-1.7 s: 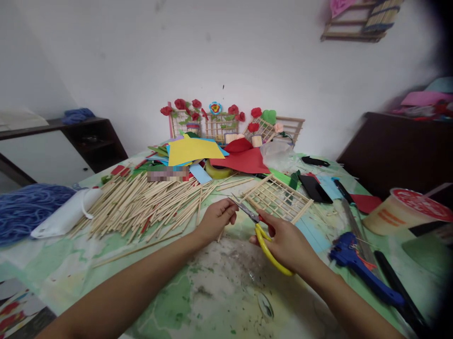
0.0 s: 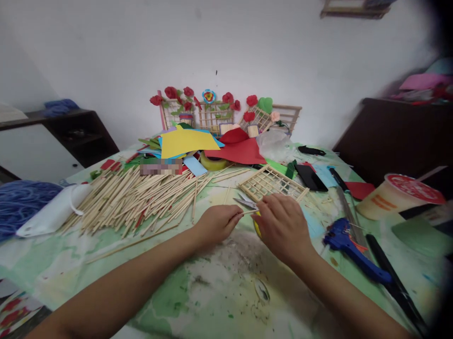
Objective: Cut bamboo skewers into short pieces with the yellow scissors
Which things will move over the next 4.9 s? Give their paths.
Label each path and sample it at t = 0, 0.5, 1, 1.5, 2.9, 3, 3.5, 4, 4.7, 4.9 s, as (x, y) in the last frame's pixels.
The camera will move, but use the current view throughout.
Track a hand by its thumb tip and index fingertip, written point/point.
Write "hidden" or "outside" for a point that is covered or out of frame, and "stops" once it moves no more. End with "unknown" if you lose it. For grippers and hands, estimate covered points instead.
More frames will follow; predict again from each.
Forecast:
short bamboo piece: hidden hidden hidden hidden (248, 234) (248, 235) (245, 225) (246, 208) (232, 215) (231, 214)
short bamboo piece: (248, 213) (247, 216) (246, 210) (251, 227) (253, 243) (253, 244) (248, 229) (248, 208) (234, 215) (233, 214)
left hand: (242, 216)/(242, 220) (243, 218)/(240, 223) (248, 213)/(249, 215) (248, 216)/(247, 217) (247, 215)/(247, 214) (248, 215)/(247, 214) (241, 205)/(238, 207) (240, 212)/(244, 194) (241, 210)/(244, 206) (240, 209)/(242, 205)
right hand: (258, 212)/(258, 209) (255, 219)/(257, 224) (261, 219)/(256, 227) (252, 219)/(250, 232) (246, 220)/(246, 235) (245, 220)/(245, 235) (244, 220)/(244, 236) (249, 222)/(252, 230) (270, 209)/(269, 207) (274, 217)/(267, 208)

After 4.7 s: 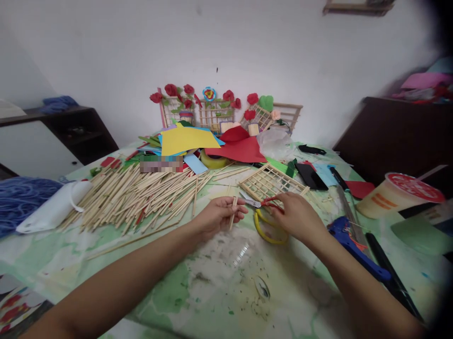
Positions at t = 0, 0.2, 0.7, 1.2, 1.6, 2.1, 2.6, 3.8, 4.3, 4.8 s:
yellow and red scissors: (263, 207) (261, 208) (264, 204) (277, 210) (270, 220) (265, 228) (265, 228) (271, 223) (268, 227) (267, 228)
short bamboo piece: (232, 213) (231, 212) (228, 205) (239, 202) (230, 201) (242, 210) (242, 211) (232, 213) (234, 214) (233, 209)
short bamboo piece: (234, 213) (234, 212) (230, 205) (241, 202) (231, 202) (244, 210) (244, 211) (235, 213) (236, 215) (235, 211)
left hand: (242, 208)/(245, 204) (240, 207)/(243, 203) (237, 201)/(238, 197) (242, 208)/(244, 212) (238, 202)/(238, 202) (249, 216)/(250, 220) (247, 215)/(250, 222) (244, 208)/(241, 205) (246, 214)/(243, 210) (244, 215)/(244, 209)
right hand: (270, 207)/(269, 205) (274, 215)/(268, 206) (274, 214)/(272, 199) (273, 218)/(276, 198) (264, 226)/(268, 207) (261, 235)/(262, 209) (261, 237)/(261, 210) (264, 227)/(269, 216) (263, 232)/(266, 214) (261, 234)/(265, 212)

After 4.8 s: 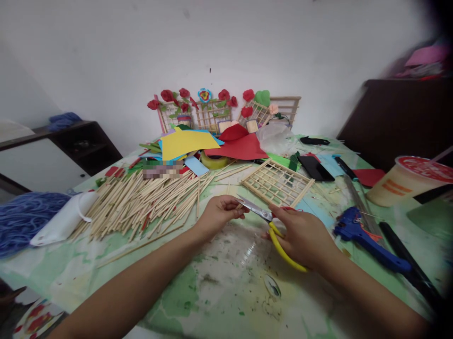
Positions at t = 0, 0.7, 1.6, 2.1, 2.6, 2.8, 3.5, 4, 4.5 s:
yellow and red scissors: (273, 224) (279, 217) (285, 221) (293, 221) (295, 216) (288, 209) (273, 223) (273, 225) (274, 227)
short bamboo piece: (236, 208) (225, 210) (254, 224) (257, 227) (248, 214) (240, 205) (234, 202) stops
short bamboo piece: (238, 209) (230, 202) (261, 224) (265, 224) (252, 212) (245, 205) (239, 205) hidden hidden
left hand: (248, 213)/(248, 207) (236, 195)/(235, 192) (257, 220)/(248, 220) (262, 227)/(267, 227) (254, 214)/(251, 214) (246, 206)/(243, 206) stops
right hand: (267, 232)/(269, 209) (272, 221)/(279, 205) (265, 229)/(268, 212) (272, 227)/(274, 210) (276, 219)/(278, 205) (279, 214)/(283, 201) (268, 230)/(268, 212) (268, 231)/(267, 215) (266, 231)/(264, 218)

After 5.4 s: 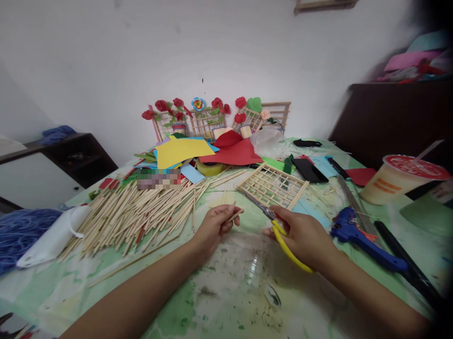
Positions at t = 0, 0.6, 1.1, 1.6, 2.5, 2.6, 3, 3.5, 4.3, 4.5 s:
yellow and red scissors: (275, 223) (272, 229) (271, 230) (271, 232) (275, 221) (275, 220) (275, 221) (273, 223) (299, 210) (296, 212)
long bamboo skewer: (224, 198) (224, 198) (224, 198) (224, 198) (224, 198) (224, 198) (224, 198) (221, 216) (254, 239) (251, 241)
short bamboo piece: (233, 208) (235, 216) (235, 216) (236, 217) (235, 208) (237, 211) (246, 225) (247, 228) (249, 234) (243, 234)
left hand: (236, 205)/(242, 212) (243, 213)/(244, 220) (243, 214)/(243, 223) (245, 215)/(245, 226) (239, 207)/(241, 207) (236, 205)/(240, 206) (247, 222)/(250, 233) (225, 210)/(218, 211) (253, 238)/(253, 242) (253, 232)/(254, 240)
right hand: (266, 228)/(269, 213) (269, 236)/(265, 213) (267, 237)/(264, 213) (264, 240)/(262, 218) (269, 227)/(271, 212) (269, 226)/(272, 212) (270, 226)/(273, 215) (269, 227)/(273, 222) (278, 211)/(282, 197) (274, 216)/(279, 202)

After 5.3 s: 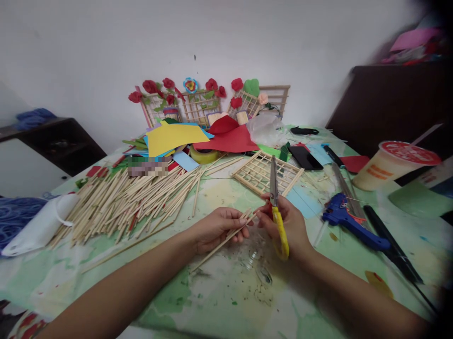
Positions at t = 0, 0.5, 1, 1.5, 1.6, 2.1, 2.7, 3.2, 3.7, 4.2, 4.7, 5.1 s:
yellow and red scissors: (276, 211) (273, 212) (285, 202) (275, 212) (276, 210) (256, 230) (263, 218) (250, 216) (248, 214) (256, 207) (245, 190) (245, 192)
long bamboo skewer: (226, 240) (223, 249) (229, 238) (228, 260) (228, 256) (213, 216) (211, 213) (206, 218) (207, 215) (202, 195) (234, 232) (239, 235)
short bamboo piece: (242, 218) (245, 223) (229, 203) (244, 233) (243, 226) (211, 195) (211, 190) (212, 192) (213, 190) (197, 172) (223, 196) (224, 197)
left hand: (250, 221)/(252, 226) (253, 224)/(253, 233) (239, 205)/(241, 201) (255, 228)/(254, 242) (253, 223)/(254, 232) (212, 181)/(215, 183) (213, 179)/(219, 183) (216, 181)/(223, 190) (220, 183)/(225, 194) (203, 169)/(210, 176) (226, 187)/(231, 193) (228, 190)/(233, 195)
right hand: (255, 214)/(261, 198) (253, 217)/(258, 201) (263, 208)/(269, 193) (254, 217)/(259, 201) (255, 216)/(259, 200) (254, 242)/(254, 226) (261, 227)/(261, 212) (243, 226)/(251, 214) (241, 226)/(248, 211) (248, 216)/(255, 207) (225, 206)/(234, 190) (227, 208)/(235, 191)

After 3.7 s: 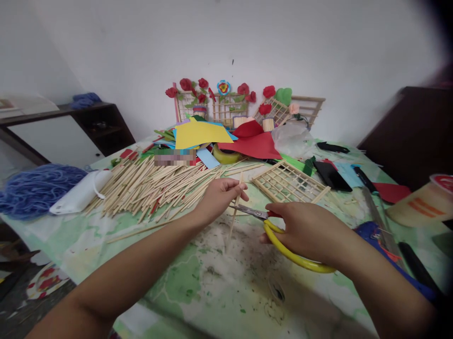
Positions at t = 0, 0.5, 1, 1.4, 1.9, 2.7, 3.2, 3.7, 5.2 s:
yellow and red scissors: (270, 222) (280, 217) (273, 198) (271, 200) (273, 200) (295, 190) (285, 212) (289, 213) (284, 217)
long bamboo skewer: (234, 215) (230, 195) (260, 237) (264, 241) (271, 239) (240, 174) (252, 179) (252, 180) (262, 188)
short bamboo piece: (238, 191) (226, 171) (249, 200) (250, 200) (254, 198) (241, 198) (244, 203) (246, 205) (248, 210)
left hand: (246, 185)/(249, 198) (233, 170)/(237, 177) (254, 191)/(257, 198) (256, 195)/(258, 201) (249, 192)/(255, 194) (247, 190)/(248, 193) (254, 202)/(255, 201) (256, 204)/(257, 200) (260, 213)/(261, 214)
right hand: (263, 233)/(268, 219) (272, 225)/(278, 217) (252, 210)/(260, 195) (252, 212)/(259, 197) (255, 215)/(262, 196) (279, 192)/(284, 190) (276, 221)/(277, 208) (280, 222)/(280, 206) (277, 229)/(275, 209)

